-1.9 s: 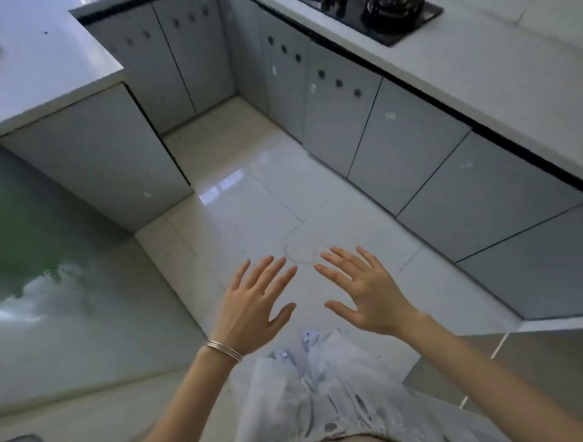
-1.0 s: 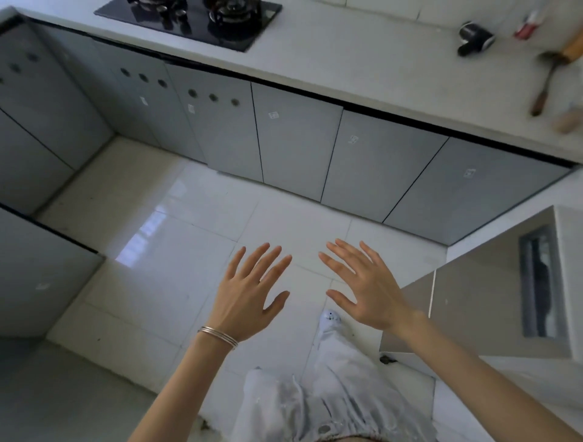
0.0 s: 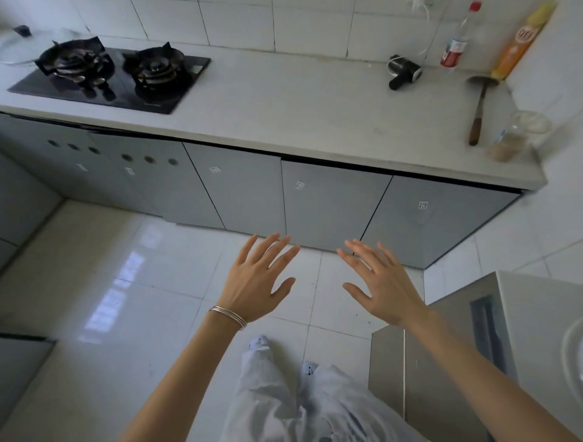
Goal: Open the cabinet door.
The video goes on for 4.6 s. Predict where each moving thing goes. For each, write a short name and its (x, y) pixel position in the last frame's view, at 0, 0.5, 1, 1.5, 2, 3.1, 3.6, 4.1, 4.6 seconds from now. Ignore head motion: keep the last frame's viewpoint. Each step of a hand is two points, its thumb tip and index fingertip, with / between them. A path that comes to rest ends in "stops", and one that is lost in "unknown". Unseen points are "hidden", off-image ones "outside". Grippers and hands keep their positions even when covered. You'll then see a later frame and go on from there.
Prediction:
grey cabinet door with black trim: (330, 208) (330, 208) (330, 208) (330, 208) (330, 208) (333, 196) (341, 218) (362, 236) (377, 240)
left hand: (292, 276)/(294, 249) (255, 219)/(262, 199) (234, 175)/(244, 160) (253, 162)/(262, 152) (264, 165)/(272, 148) (255, 181)/(270, 164) (272, 208)/(281, 195) (303, 235)/(303, 226) (317, 227)/(314, 221)
right hand: (345, 279)/(342, 249) (297, 215)/(299, 192) (265, 176)/(270, 158) (281, 166)/(282, 153) (282, 174)/(285, 163) (280, 173)/(284, 178) (301, 214)/(304, 219) (356, 260)/(364, 259) (384, 258)/(403, 251)

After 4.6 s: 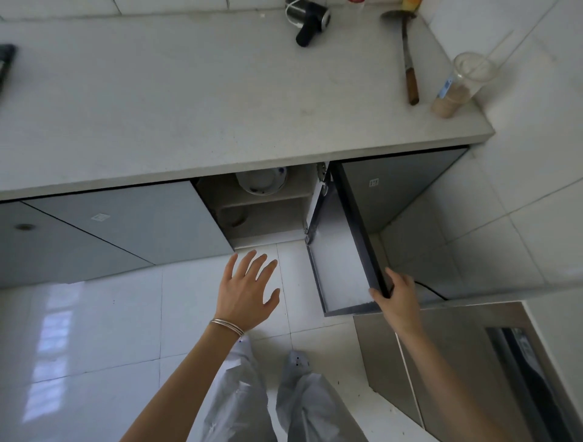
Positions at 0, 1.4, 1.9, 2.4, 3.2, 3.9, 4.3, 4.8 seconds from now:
left hand: (278, 290)/(269, 272) (200, 215)/(206, 193) (199, 215)/(205, 190) (203, 220)/(205, 197) (200, 189)/(163, 191) (201, 188)/(158, 190) (197, 187)/(162, 183) (195, 191)/(167, 182)
right hand: (369, 291)/(385, 270) (221, 187)/(215, 158) (223, 192)/(216, 159) (220, 196)/(215, 158) (217, 184)/(209, 155) (217, 183)/(211, 155) (215, 186)/(211, 154) (211, 190)/(210, 156)

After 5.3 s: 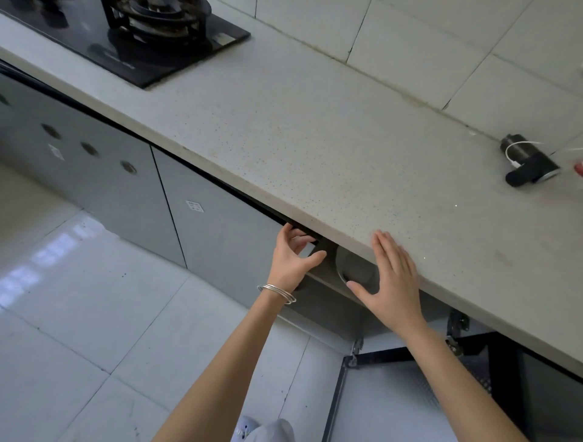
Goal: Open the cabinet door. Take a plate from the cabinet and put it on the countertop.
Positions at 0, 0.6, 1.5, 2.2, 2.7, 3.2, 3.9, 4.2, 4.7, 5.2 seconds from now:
grey cabinet door with black trim: (226, 232) (204, 252) (146, 257) (116, 252) stops
stacked white plates with blue flowers: (357, 269) (357, 269) (357, 269) (357, 269) (357, 269) (357, 269) (357, 269) (357, 269) (357, 269) (355, 280)
left hand: (327, 252)/(293, 222) (234, 319)/(211, 296) outside (47, 250)/(68, 187) (197, 407)/(237, 322) (347, 356)/(357, 300) (331, 311)/(336, 288) (331, 296)/(333, 278) (340, 270)/(340, 253) (342, 270)/(341, 253)
right hand: (348, 278)/(373, 234) (282, 333)/(303, 273) (88, 369)/(134, 285) (194, 388)/(256, 305) outside/(331, 374) (407, 377)/(438, 325) (378, 318)/(398, 296) (363, 312)/(381, 297) (368, 295)/(384, 285) (369, 291)/(377, 283)

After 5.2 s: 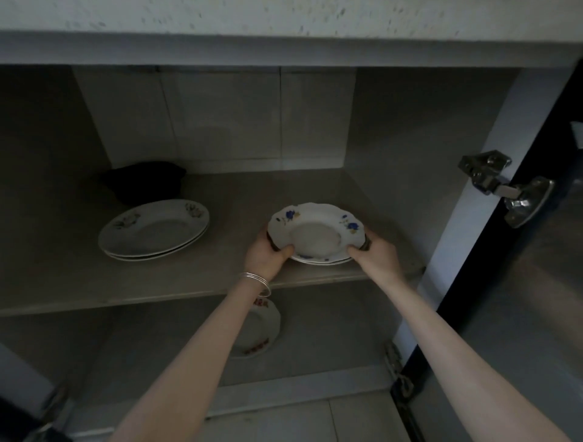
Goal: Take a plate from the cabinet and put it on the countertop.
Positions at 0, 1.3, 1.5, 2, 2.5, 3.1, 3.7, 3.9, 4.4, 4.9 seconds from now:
stacked white plates with blue flowers: (316, 233) (335, 261) hidden hidden hidden hidden hidden hidden hidden hidden
left hand: (293, 247)/(279, 228) (181, 303)/(168, 261) unknown
right hand: (347, 248)/(350, 232) (458, 325)/(455, 267) unknown

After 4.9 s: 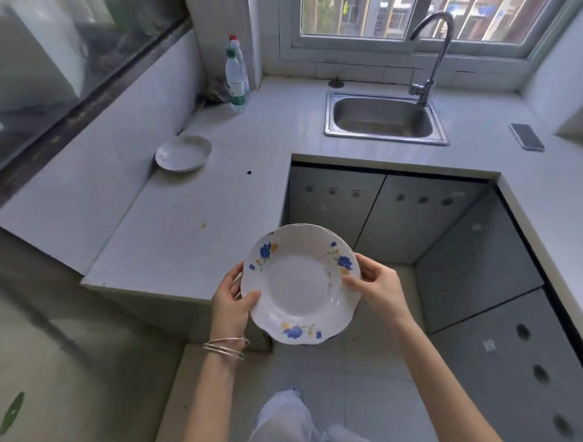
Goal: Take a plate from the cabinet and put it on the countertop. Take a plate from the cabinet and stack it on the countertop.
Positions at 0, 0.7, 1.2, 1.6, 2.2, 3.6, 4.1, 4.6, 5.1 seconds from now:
stacked white plates with blue flowers: (301, 283) (309, 198) (279, 181) (237, 161) (194, 155) (188, 164) (182, 163) stops
left hand: (260, 293)/(247, 264) (285, 204)/(271, 188) (264, 185)/(249, 180) (221, 162)/(205, 159) (179, 152)/(167, 156) (172, 165)/(161, 165) (164, 138)/(148, 139) (196, 174)/(178, 186) (293, 294)/(281, 323)
right hand: (342, 280)/(343, 256) (342, 173)/(339, 156) (304, 150)/(297, 142) (257, 131)/(249, 122) (210, 129)/(206, 125) (199, 137)/(195, 133) (190, 110)/(180, 102) (197, 138)/(179, 142) (252, 251)/(230, 269)

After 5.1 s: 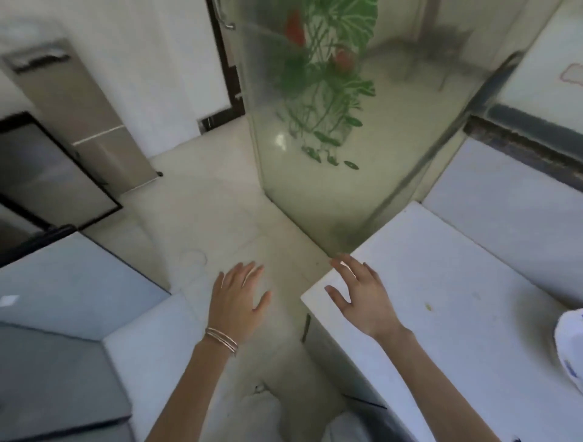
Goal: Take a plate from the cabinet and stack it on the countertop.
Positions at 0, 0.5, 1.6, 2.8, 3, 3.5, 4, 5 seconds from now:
left hand: (267, 292)/(261, 273) (143, 259)/(141, 246) (111, 170)/(102, 174) (38, 123)/(28, 134) (27, 113)/(17, 126) outside outside outside
right hand: (328, 284)/(332, 266) (189, 237)/(198, 220) (132, 140)/(129, 136) (49, 106)/(38, 106) (32, 94)/(16, 93) (2, 114)/outside outside outside

